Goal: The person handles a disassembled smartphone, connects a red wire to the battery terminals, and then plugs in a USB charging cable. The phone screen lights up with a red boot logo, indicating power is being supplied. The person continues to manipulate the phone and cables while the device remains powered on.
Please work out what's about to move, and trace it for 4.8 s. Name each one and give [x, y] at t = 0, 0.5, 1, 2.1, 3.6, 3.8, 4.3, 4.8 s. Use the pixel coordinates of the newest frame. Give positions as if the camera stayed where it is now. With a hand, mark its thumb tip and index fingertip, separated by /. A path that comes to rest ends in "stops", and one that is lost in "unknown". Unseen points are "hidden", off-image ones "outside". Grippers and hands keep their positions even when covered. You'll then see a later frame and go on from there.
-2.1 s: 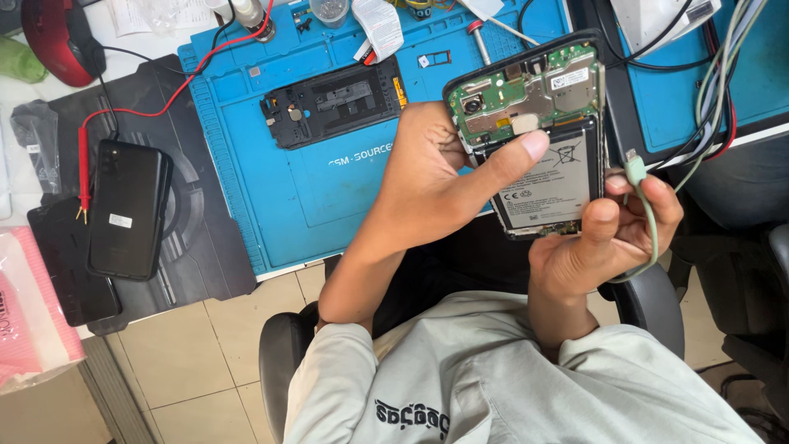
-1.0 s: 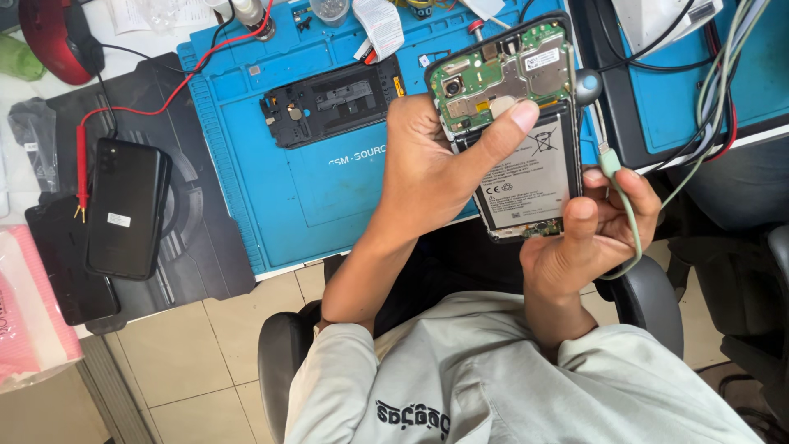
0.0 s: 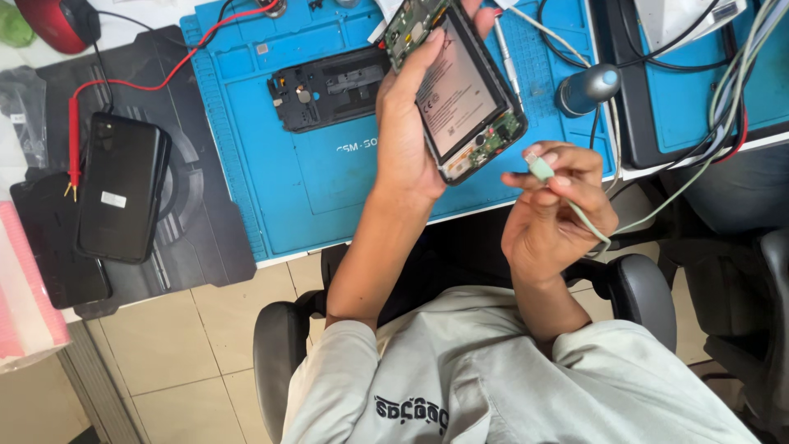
disassembled smartphone: [451, 76] [454, 72] [455, 74] [440, 71] [394, 62] [402, 60] [390, 103] [415, 97]
light green USB charging cable: [570, 205] [542, 202] [556, 192] [589, 176] [478, 216] [478, 216] [549, 255] [460, 251]
left hand: [430, 39]/[468, 13] [429, 34]/[460, 19] [425, 34]/[454, 23] [536, 130]/[486, 12] [439, 159]/[351, 51] [440, 163]/[355, 55] [341, 115]/[413, 47] [355, 94]/[460, 70]
right hand: [542, 196]/[552, 177] [513, 188]/[535, 175] [529, 184]/[542, 170] [573, 159]/[560, 174] [483, 159]/[473, 109] [477, 159]/[474, 115] [422, 213]/[426, 185] [543, 312]/[570, 310]

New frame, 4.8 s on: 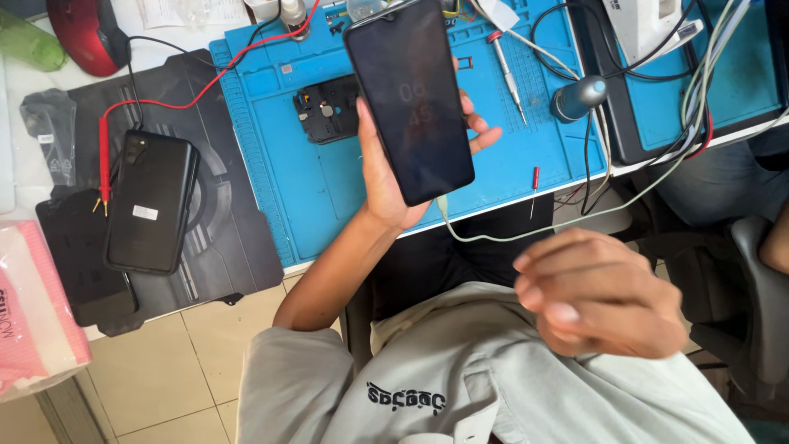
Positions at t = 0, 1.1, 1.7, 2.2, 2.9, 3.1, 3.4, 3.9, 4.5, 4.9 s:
disassembled smartphone: [409, 101] [422, 108] [408, 82] [443, 73] [415, 81] [415, 85] [441, 98] [494, 92] [495, 94] [504, 94]
light green USB charging cable: [461, 238] [461, 238] [469, 207] [515, 195] [524, 197] [559, 226] [580, 261] [664, 158] [666, 161] [657, 156]
left hand: [353, 98]/[451, 77] [359, 108]/[462, 104] [346, 110]/[438, 60] [405, 129]/[484, 72] [427, 131]/[441, 72] [431, 117]/[429, 63] [442, 128]/[435, 84] [466, 125]/[457, 69] [473, 131]/[457, 71] [491, 162]/[457, 69]
right hand: [537, 292]/[562, 287] [526, 339]/[551, 333] [443, 196]/[464, 171] [485, 172]/[503, 157] [510, 193]/[517, 181] [540, 221]/[545, 209] [561, 263]/[561, 250] [687, 162]/[688, 154] [666, 153]/[672, 154] [646, 157]/[647, 148]

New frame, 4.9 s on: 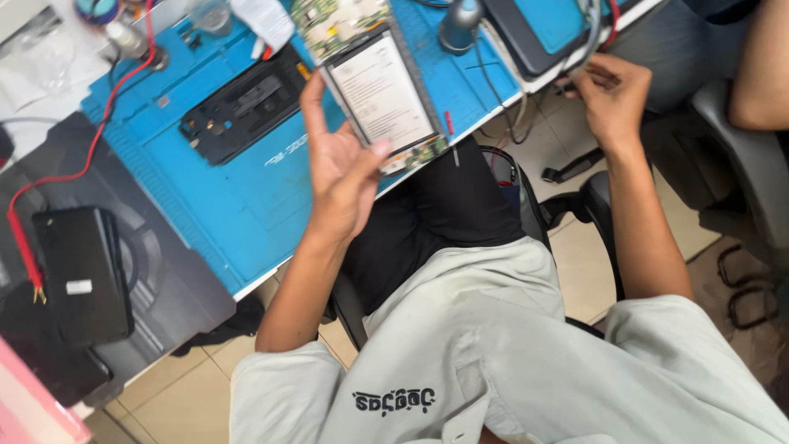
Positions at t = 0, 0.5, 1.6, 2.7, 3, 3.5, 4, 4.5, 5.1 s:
disassembled smartphone: [371, 74] [366, 74] [340, 89] [339, 77] [336, 82] [327, 81] [320, 81] [288, 76] [248, 81]
light green USB charging cable: [584, 62] [600, 75] [630, 122] [635, 132] [652, 164] [628, 153] [666, 134] [513, 163] [414, 165]
left hand: [386, 145]/[320, 67] [404, 161]/[307, 76] [388, 166]/[302, 72] [389, 157]/[301, 65] [392, 161]/[298, 71] [385, 157]/[283, 63] [382, 156]/[265, 74] [360, 140]/[258, 70] [321, 141]/[219, 92]
right hand: [575, 67]/[573, 57] [601, 82]/[602, 78] [648, 108]/[634, 114] [622, 134]/[618, 150] [741, 112]/[715, 122] [618, 174]/[629, 183] [660, 145]/[659, 184] [485, 174]/[494, 159] [376, 156]/[394, 149]

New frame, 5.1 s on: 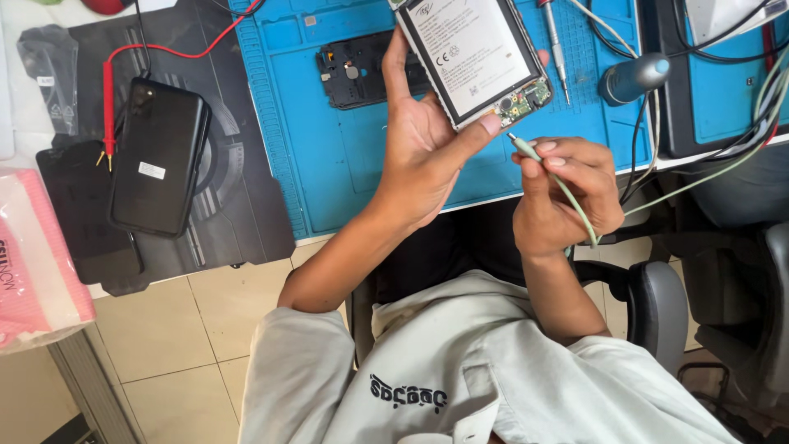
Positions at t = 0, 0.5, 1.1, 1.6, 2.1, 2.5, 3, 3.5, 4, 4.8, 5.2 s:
disassembled smartphone: [459, 27] [456, 32] [443, 40] [438, 30] [418, 29] [438, 29] [442, 30] [411, 69] [396, 78] [412, 88] [416, 88]
light green USB charging cable: [561, 185] [554, 186] [532, 191] [540, 191] [516, 188] [516, 188] [516, 188] [504, 187] [484, 178] stops
left hand: [493, 120]/[417, 23] [498, 126]/[421, 25] [496, 122]/[412, 35] [501, 122]/[422, 41] [476, 120]/[402, 36] [483, 119]/[415, 32] [485, 125]/[419, 39] [428, 83]/[392, 37] [402, 55]/[393, 26] [423, 57]/[407, 28] [428, 60]/[411, 31]
right hand: [528, 159]/[548, 160] [524, 161]/[545, 163] [505, 154]/[527, 166] [507, 156]/[530, 164] [440, 243]/[442, 231] [559, 122]/[559, 96] [519, 123]/[517, 101] [492, 140]/[491, 130] [475, 147]/[473, 126] [482, 152]/[482, 138] [483, 154]/[482, 142]

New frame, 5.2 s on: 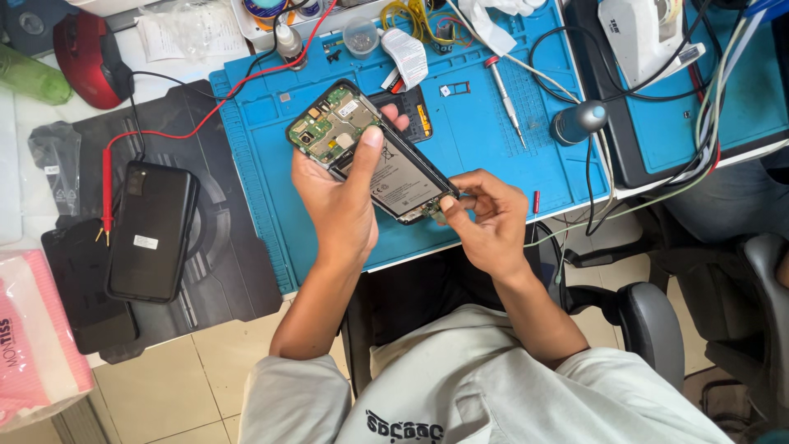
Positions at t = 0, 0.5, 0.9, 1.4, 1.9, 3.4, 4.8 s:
disassembled smartphone: [372, 150] [368, 153] [371, 150] [373, 149] [381, 130] [365, 134] [350, 134]
light green USB charging cable: [449, 224] [443, 224] [452, 224] [456, 231] [471, 256] [492, 221] [488, 212]
left hand: [375, 131]/[359, 106] [374, 129]/[360, 108] [374, 131]/[362, 105] [379, 130]/[369, 100] [398, 156]/[366, 96] [446, 198]/[386, 95] [439, 186]/[378, 94]
right hand: [444, 200]/[442, 189] [438, 204]/[436, 184] [443, 201]/[442, 186] [445, 198]/[441, 183] [464, 188]/[458, 186] [459, 204]/[478, 190] [452, 196]/[475, 180]

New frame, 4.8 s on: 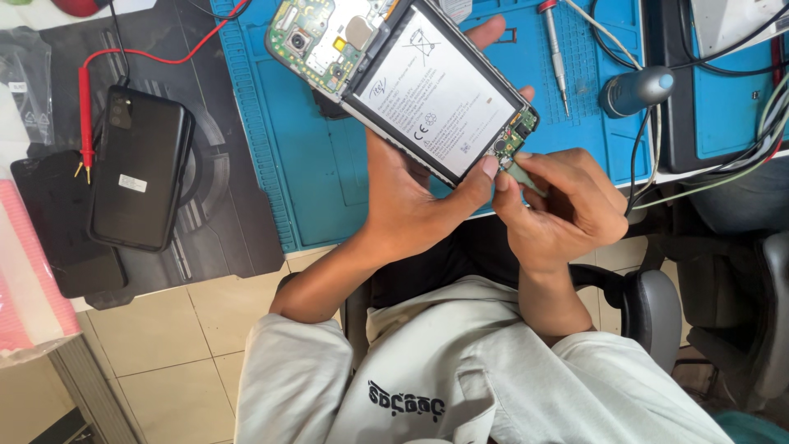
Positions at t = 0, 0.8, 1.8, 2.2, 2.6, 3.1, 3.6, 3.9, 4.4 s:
disassembled smartphone: [402, 74] [401, 66] [402, 56] [407, 58] [406, 47] [421, 78] [390, 164] [406, 192] [408, 178]
light green USB charging cable: [538, 190] [525, 177] [542, 182] [540, 178] [640, 230] [676, 193] hidden hidden hidden
left hand: [496, 152]/[444, 28] [490, 148]/[472, 59] [490, 146]/[456, 48] [492, 148]/[460, 46] [474, 127]/[443, 31] [479, 151]/[462, 46] [465, 169]/[454, 114] [468, 172]/[457, 117] [464, 163]/[461, 112]
right hand: [498, 167]/[528, 152] [501, 166]/[530, 156] [499, 159]/[523, 136] [496, 154]/[521, 145] [621, 236]/[635, 217] [660, 218]/[680, 197] [485, 139]/[493, 120] [479, 143]/[485, 122] [476, 134]/[480, 117]

